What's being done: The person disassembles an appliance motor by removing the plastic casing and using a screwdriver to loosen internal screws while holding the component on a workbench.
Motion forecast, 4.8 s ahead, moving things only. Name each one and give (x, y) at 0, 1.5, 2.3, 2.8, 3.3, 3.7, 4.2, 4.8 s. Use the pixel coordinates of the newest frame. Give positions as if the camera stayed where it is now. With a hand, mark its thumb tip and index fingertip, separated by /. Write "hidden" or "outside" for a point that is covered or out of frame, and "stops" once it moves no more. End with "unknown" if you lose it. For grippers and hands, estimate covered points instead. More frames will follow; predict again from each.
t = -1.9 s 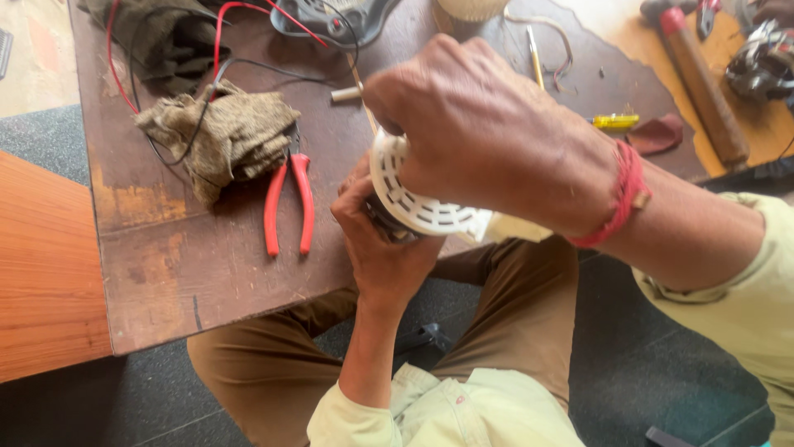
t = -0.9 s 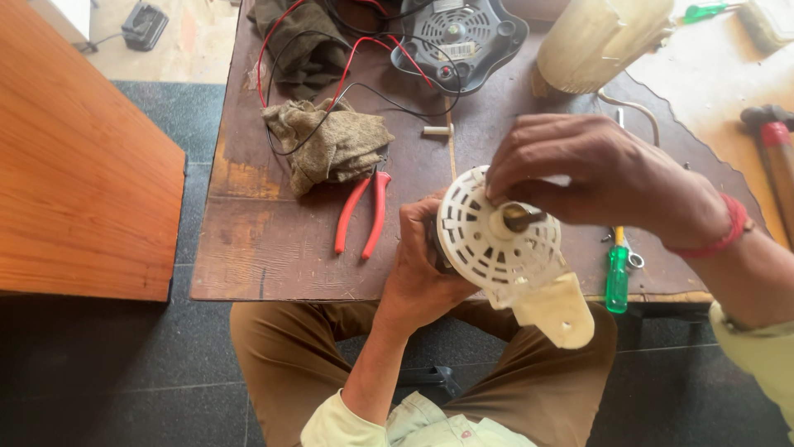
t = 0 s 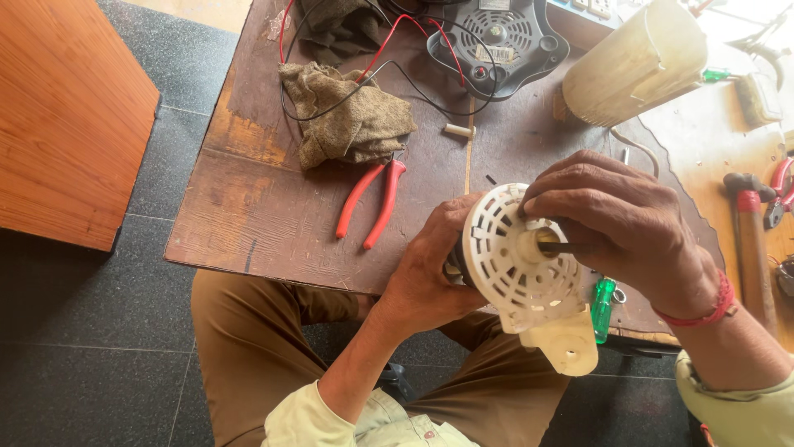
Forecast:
fan motor with white slotted plastic casing: (521, 263) (524, 249) (515, 236) (564, 231) (581, 232) (588, 236) (509, 233) (498, 255)
left hand: (513, 291)/(496, 202) (510, 281)/(499, 201) (509, 266)/(479, 179) (532, 256)/(500, 180) (535, 255)/(516, 195) (536, 256)/(517, 198) (502, 277)/(478, 193) (502, 287)/(459, 209)
right hand: (532, 229)/(529, 204) (562, 242)/(540, 208) (537, 262)/(526, 186) (598, 239)/(597, 188) (598, 237)/(608, 190) (596, 237)/(611, 190) (518, 281)/(532, 199) (488, 323)/(517, 222)

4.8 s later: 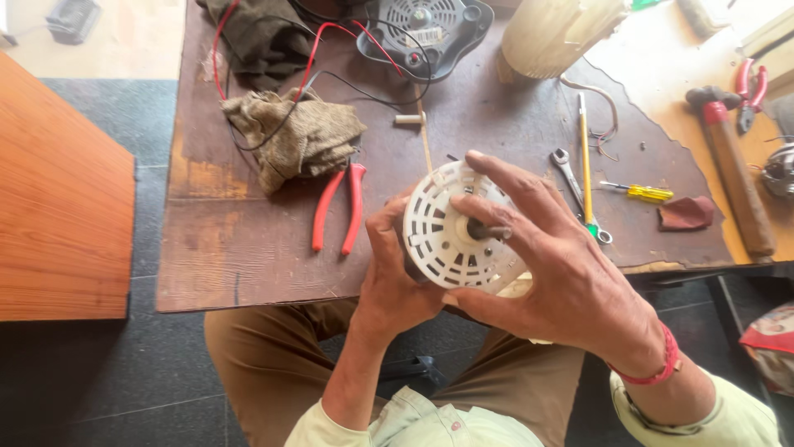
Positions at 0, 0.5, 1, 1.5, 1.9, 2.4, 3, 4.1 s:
fan motor with white slotted plastic casing: (457, 236) (449, 245) (439, 250) (434, 248) (435, 253) (456, 250) (456, 246) (472, 252)
long screwdriver with green handle and yellow shaft: (586, 180) (586, 180) (586, 180) (586, 180) (586, 180) (586, 180) (586, 180) (694, 156)
left hand: (474, 264)/(411, 201) (449, 281)/(432, 221) (430, 283)/(421, 222) (399, 257)/(396, 222) (402, 257)/(402, 210) (450, 307)/(436, 228) (451, 285)/(450, 237) (462, 291)/(463, 243)
right hand: (460, 302)/(458, 203) (462, 302)/(472, 204) (452, 317)/(474, 216) (463, 314)/(486, 205) (466, 318)/(489, 208) (470, 312)/(487, 207) (523, 299)/(550, 200) (689, 132)/(711, 113)

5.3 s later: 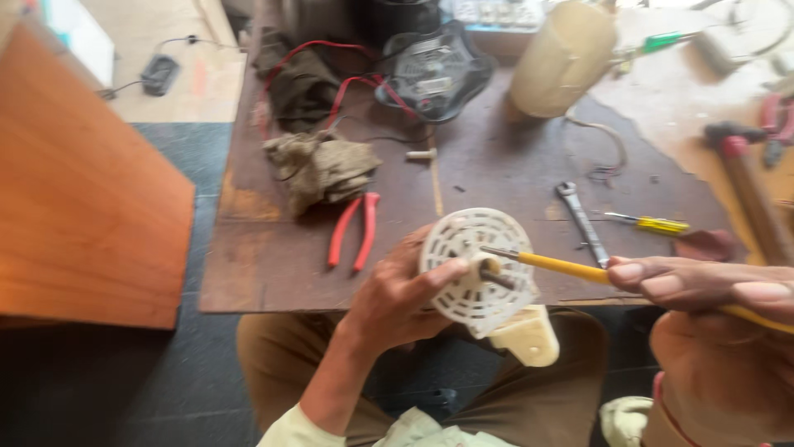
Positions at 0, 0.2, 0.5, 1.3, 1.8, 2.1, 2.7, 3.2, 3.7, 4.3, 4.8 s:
fan motor with white slotted plastic casing: (480, 276) (479, 274) (478, 273) (478, 273) (478, 271) (479, 269) (476, 260) stops
long screwdriver with green handle and yellow shaft: (633, 281) (640, 283) (633, 278) (647, 270) (646, 264) (655, 259) (670, 140) (626, 109) (610, 136) (636, 139) (657, 131)
left hand: (463, 311)/(464, 263) (464, 309)/(465, 263) (462, 306)/(465, 260) (464, 305)/(465, 262) (465, 307)/(466, 261) (465, 305)/(465, 259) (467, 302)/(458, 247) (466, 298)/(459, 245) (459, 293)/(459, 239) (458, 291)/(452, 233) (453, 289)/(452, 230)
right hand: (781, 338)/(742, 279) (741, 321)/(716, 279) (733, 317)/(699, 283) (691, 285)/(684, 270) (670, 274)/(675, 269) (622, 259)/(648, 243) (540, 198)/(561, 162) (537, 163)/(564, 131) (542, 162)/(551, 146) (561, 161)/(572, 141) (554, 184)/(556, 106)

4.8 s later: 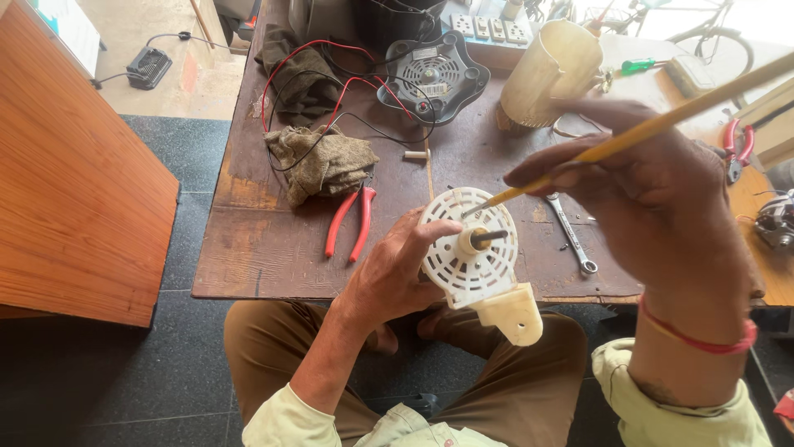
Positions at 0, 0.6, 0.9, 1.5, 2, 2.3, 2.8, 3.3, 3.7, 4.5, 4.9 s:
fan motor with white slotted plastic casing: (471, 251) (477, 256) (472, 249) (483, 249) (480, 252) (473, 248) (467, 246) (453, 237) (451, 241) (467, 242) (467, 241)
long screwdriver with green handle and yellow shaft: (645, 130) (641, 124) (616, 128) (674, 153) (635, 151) (644, 153) (663, 123) (764, 231) (762, 218) (688, 212) (668, 198)
left hand: (447, 281)/(452, 220) (455, 286)/(466, 232) (450, 280)/(459, 224) (456, 284)/(466, 229) (457, 283)/(464, 227) (448, 278)/(458, 219) (453, 284)/(450, 216) (437, 280)/(431, 194) (439, 281)/(430, 185) (436, 286)/(437, 194) (433, 287)/(437, 196)
right hand: (556, 167)/(561, 97) (541, 166)/(557, 140) (567, 167)/(573, 120) (549, 177)/(568, 152) (575, 169)/(586, 154) (546, 174)/(566, 141) (524, 171)/(541, 140) (651, 219)/(687, 206) (591, 228)/(634, 208) (612, 200)/(651, 190) (598, 194)/(631, 180)

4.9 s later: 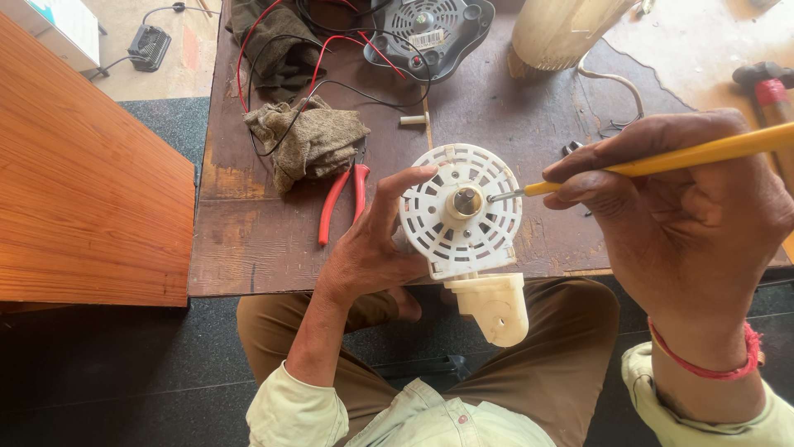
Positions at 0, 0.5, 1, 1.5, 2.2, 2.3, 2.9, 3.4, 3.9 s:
fan motor with white slotted plastic casing: (462, 217) (459, 215) (457, 219) (457, 213) (462, 217) (461, 217) (433, 207) (408, 227) (399, 219)
long screwdriver with green handle and yellow shaft: (670, 160) (655, 94) (642, 73) (621, 57) (601, 71) (641, 85) (525, 108) (525, 133) (529, 148)
left hand: (431, 267)/(423, 171) (433, 265)/(424, 176) (431, 267)/(421, 172) (436, 257)/(419, 166) (443, 254)/(429, 171) (438, 252)/(434, 173) (438, 250)/(385, 136) (392, 212)/(347, 116) (371, 222)/(339, 137)
right hand: (583, 162)/(623, 140) (552, 152)/(562, 114) (529, 140)/(571, 86) (510, 138)/(548, 106) (546, 142)/(569, 97) (556, 132)/(583, 97) (521, 175)/(534, 148) (522, 182)/(531, 161) (536, 192)/(539, 178)

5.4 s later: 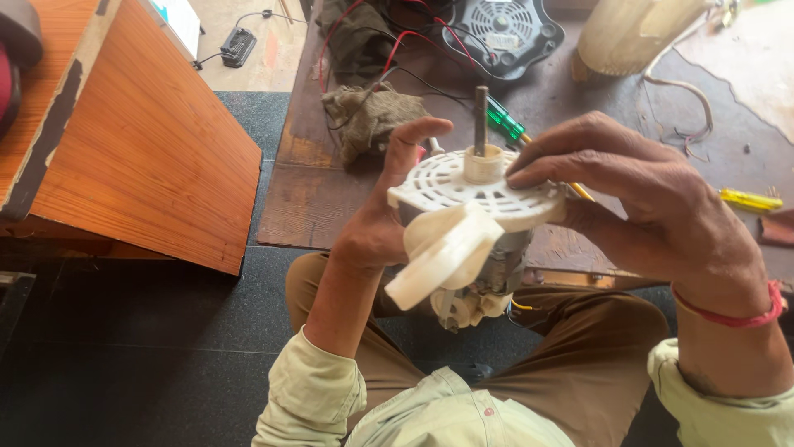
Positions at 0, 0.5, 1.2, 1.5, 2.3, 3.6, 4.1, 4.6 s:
fan motor with white slotted plastic casing: (474, 223) (467, 214) (462, 218) (459, 216) (496, 214) (518, 206) (497, 219) (518, 236)
left hand: (459, 257)/(440, 131) (441, 261)/(441, 137) (445, 252)/(446, 118) (449, 239)/(440, 119) (465, 273)/(409, 135) unknown
right hand: (555, 217)/(529, 180) (547, 184)/(521, 161) (530, 203)/(507, 172) (525, 190)/(508, 163) (535, 191)/(536, 177) (581, 216)/(573, 194) (559, 215)/(546, 190) (571, 226)/(561, 214)

